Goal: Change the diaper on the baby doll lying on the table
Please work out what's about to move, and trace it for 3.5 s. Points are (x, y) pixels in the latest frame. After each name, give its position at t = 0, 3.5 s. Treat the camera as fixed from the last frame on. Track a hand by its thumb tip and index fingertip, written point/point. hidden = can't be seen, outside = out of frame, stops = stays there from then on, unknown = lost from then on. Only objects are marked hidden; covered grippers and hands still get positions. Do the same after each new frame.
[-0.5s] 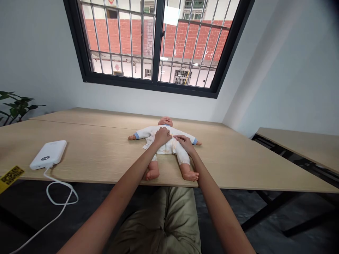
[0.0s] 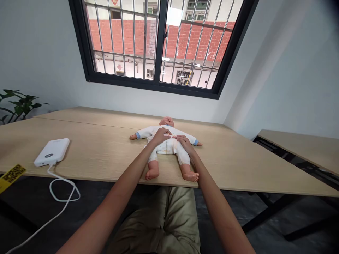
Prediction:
left hand: (170, 136)/(171, 136) (149, 144)/(144, 142)
right hand: (177, 137)/(175, 138) (186, 131)/(177, 132)

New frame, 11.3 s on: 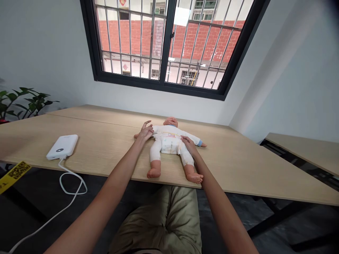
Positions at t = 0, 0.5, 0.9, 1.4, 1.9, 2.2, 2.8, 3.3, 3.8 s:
left hand: (152, 131)/(151, 122) (154, 132)/(152, 124) (154, 132)/(153, 124) (154, 132)/(153, 124) (153, 133)/(151, 124) (155, 132)/(151, 125) (156, 131)/(154, 125) (152, 131)/(150, 131) (149, 130)/(147, 132)

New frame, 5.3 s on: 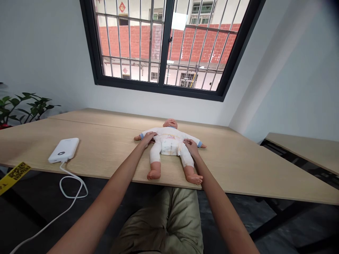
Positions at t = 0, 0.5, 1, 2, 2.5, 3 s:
left hand: (158, 134)/(157, 135) (159, 135)/(157, 133) (155, 132)/(152, 129) stops

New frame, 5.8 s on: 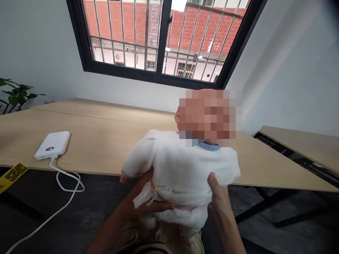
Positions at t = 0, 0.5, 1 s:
baby doll in white outfit: (183, 180) (201, 215) (202, 213)
white disposable diaper: (177, 217) outside outside
left hand: (166, 203)/(163, 165) (186, 247)/(174, 200) (172, 229)/(174, 190)

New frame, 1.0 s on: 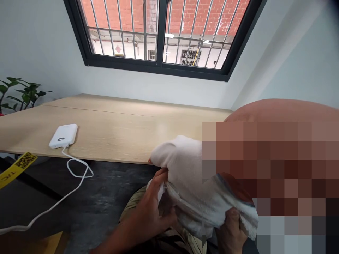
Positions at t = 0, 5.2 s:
baby doll in white outfit: (199, 194) (237, 128)
white disposable diaper: (183, 226) (164, 200)
left hand: (169, 206)/(171, 172) (151, 182)/(150, 182)
right hand: (232, 205)/(224, 188) (272, 110)/(279, 109)

